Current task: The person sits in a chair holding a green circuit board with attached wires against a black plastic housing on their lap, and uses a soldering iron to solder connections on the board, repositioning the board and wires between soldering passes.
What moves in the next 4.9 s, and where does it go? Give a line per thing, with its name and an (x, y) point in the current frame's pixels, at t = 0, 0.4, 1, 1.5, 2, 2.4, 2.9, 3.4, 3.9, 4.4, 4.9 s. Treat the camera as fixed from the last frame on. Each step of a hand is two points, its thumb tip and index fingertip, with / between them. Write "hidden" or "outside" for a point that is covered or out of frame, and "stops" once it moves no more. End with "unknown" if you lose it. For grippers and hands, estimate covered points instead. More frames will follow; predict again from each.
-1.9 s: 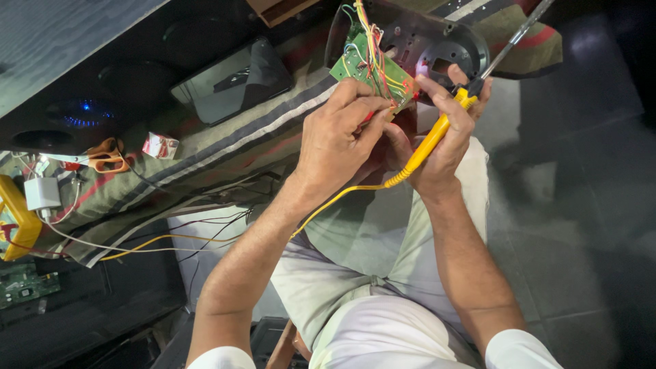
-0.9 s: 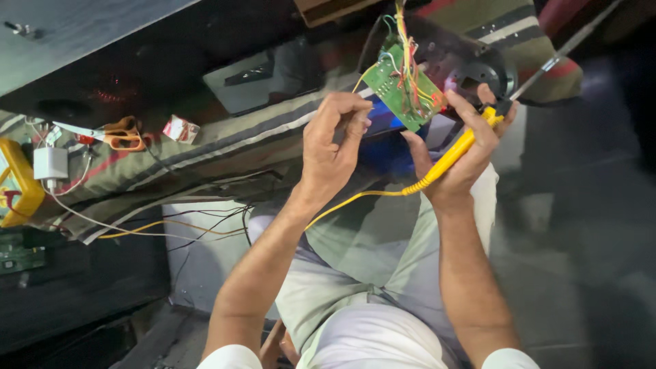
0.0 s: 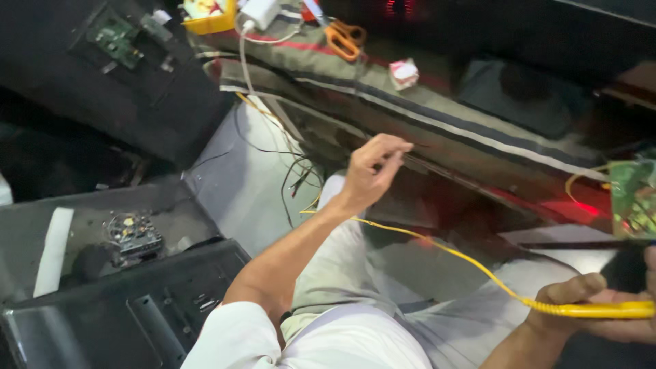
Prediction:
yellow soldering iron: (613, 310) (539, 248) (503, 219) (502, 229) (497, 237) (493, 244) (491, 265) (486, 258) (494, 262) (492, 259) (534, 215)
black smartphone: (518, 96) (518, 96) (518, 96) (518, 96) (518, 96) (518, 96) (518, 96) (518, 96) (518, 96) (502, 138) (440, 114)
left hand: (398, 153)/(408, 145) (319, 141)/(324, 137) (303, 134)/(308, 129) (340, 166)/(346, 160) (291, 93)/(292, 87) (341, 68)/(341, 57) (398, 81)/(392, 54) (432, 92)/(429, 52) (460, 96)/(461, 59) (437, 129)/(450, 120) (388, 109)/(395, 102)
right hand: (597, 274)/(645, 283) (497, 225)/(533, 230) (457, 211)/(487, 211) (458, 215)/(485, 217) (452, 226)/(483, 229) (450, 232)/(477, 237) (448, 248)/(473, 252) (441, 246)/(466, 250) (450, 248)/(474, 254) (446, 247)/(471, 251) (494, 196)/(518, 198)

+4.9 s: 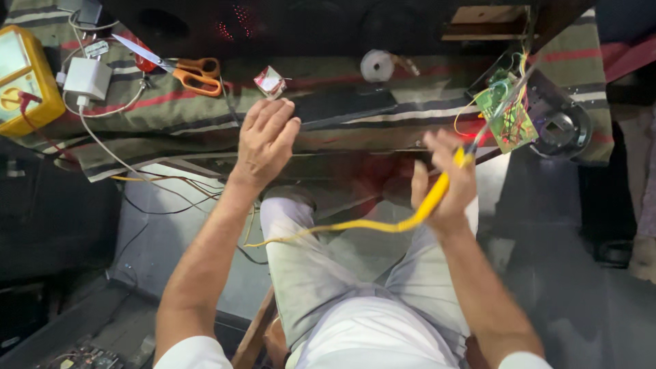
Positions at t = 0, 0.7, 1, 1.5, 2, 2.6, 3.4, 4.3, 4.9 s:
yellow soldering iron: (457, 164) (437, 90) (467, 113) (475, 144) (499, 158) (515, 172) (626, 211) (585, 256) (577, 241)
green circuit board with wires: (506, 116) (506, 116) (506, 116) (506, 116) (506, 116) (506, 116) (506, 116) (520, 115) (519, 115)
black smartphone: (340, 107) (332, 103) (328, 102) (333, 88) (338, 82) stops
white spool of copper desoldering wick: (378, 66) (378, 66) (393, 69) (410, 93) (421, 123) (412, 148) (508, 184) (508, 158) (509, 158)
small red and white box: (270, 82) (270, 82) (270, 82) (261, 76) (258, 72) stops
left hand: (293, 124)/(296, 117) (285, 123)/(305, 108) (282, 105)/(294, 94) (289, 103)/(300, 87) (316, 105)/(309, 80) (431, 159)/(431, 124) (531, 183)/(531, 177) (527, 158)/(528, 152) (528, 157)/(528, 150)
right hand: (419, 161)/(439, 157) (410, 97)/(416, 81) (426, 116)/(443, 105) (433, 141)/(455, 138) (453, 145)/(483, 152) (459, 163)/(496, 169) (575, 198)/(614, 205) (592, 257)/(589, 244) (584, 240)/(579, 230)

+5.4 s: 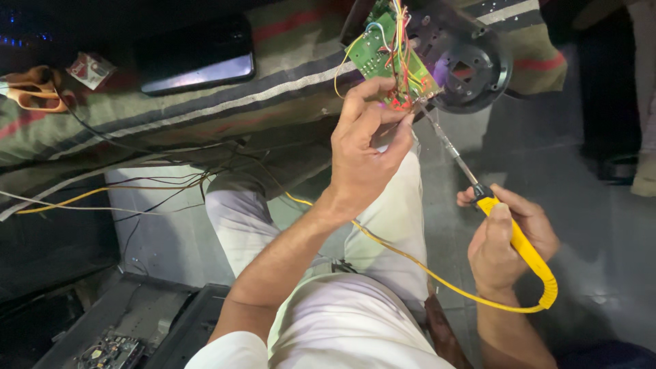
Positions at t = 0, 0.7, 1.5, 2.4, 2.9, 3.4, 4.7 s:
yellow soldering iron: (491, 208) (479, 209) (473, 214) (473, 210) (472, 210) (481, 230) (472, 209)
white spool of copper desoldering wick: (393, 123) (389, 123) (391, 122) (392, 121) (393, 124) (394, 130) (325, 105)
left hand: (410, 123)/(405, 114) (408, 121)/(403, 113) (405, 123)/(399, 113) (405, 122)/(399, 117) (406, 124)/(401, 116) (401, 131)/(394, 123) (383, 111)/(381, 115)
right hand: (500, 205)/(497, 193) (494, 209)/(487, 196) (480, 212)/(483, 198) (482, 205)/(479, 194) (481, 207)/(483, 196) (497, 232)/(491, 215) (485, 212)/(478, 194)

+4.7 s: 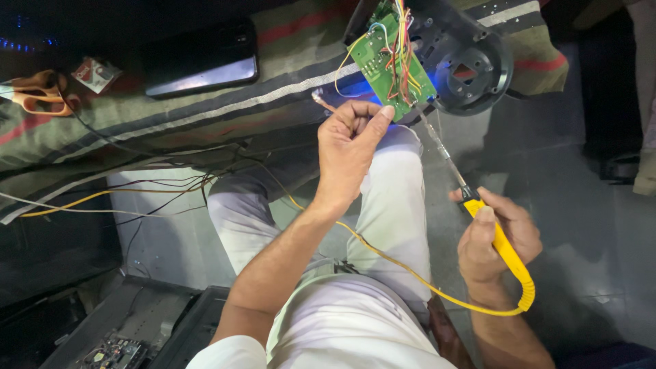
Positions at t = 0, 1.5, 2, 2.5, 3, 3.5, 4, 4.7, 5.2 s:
yellow soldering iron: (477, 209) (499, 214) (556, 126) (485, 202) (481, 201) (480, 200) (484, 201) (525, 216) (514, 203)
right hand: (489, 212)/(482, 195) (520, 210)/(505, 200) (585, 127)/(554, 112) (497, 201)/(493, 189) (489, 200)/(486, 187) (490, 203)/(486, 188) (493, 200)/(488, 187) (503, 220)/(508, 202) (496, 208)/(493, 190)

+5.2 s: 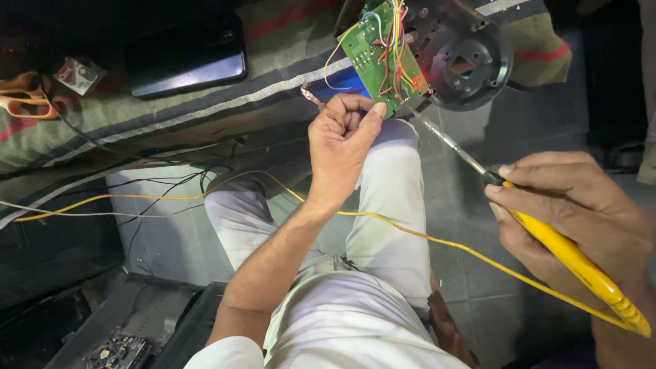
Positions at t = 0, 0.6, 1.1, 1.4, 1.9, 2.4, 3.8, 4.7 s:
yellow soldering iron: (516, 203) (513, 200) (528, 176) (528, 172) (519, 173) (547, 184) (503, 184) (503, 185)
right hand: (497, 208)/(493, 190) (494, 206)/(489, 188) (518, 182)/(518, 160) (522, 173)/(519, 161) (518, 175)/(513, 166) (549, 187)/(539, 178) (506, 184)/(502, 176) (506, 185)/(501, 176)

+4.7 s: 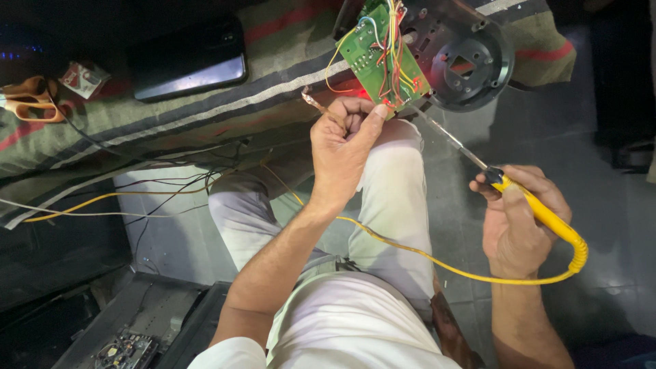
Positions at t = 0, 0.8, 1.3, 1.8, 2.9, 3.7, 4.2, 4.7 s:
yellow soldering iron: (506, 187) (505, 185) (581, 171) (587, 149) (487, 197) stops
right hand: (510, 187)/(505, 178) (512, 185)/(506, 176) (609, 174)/(576, 169) (622, 146)/(587, 139) (503, 193)/(490, 183) stops

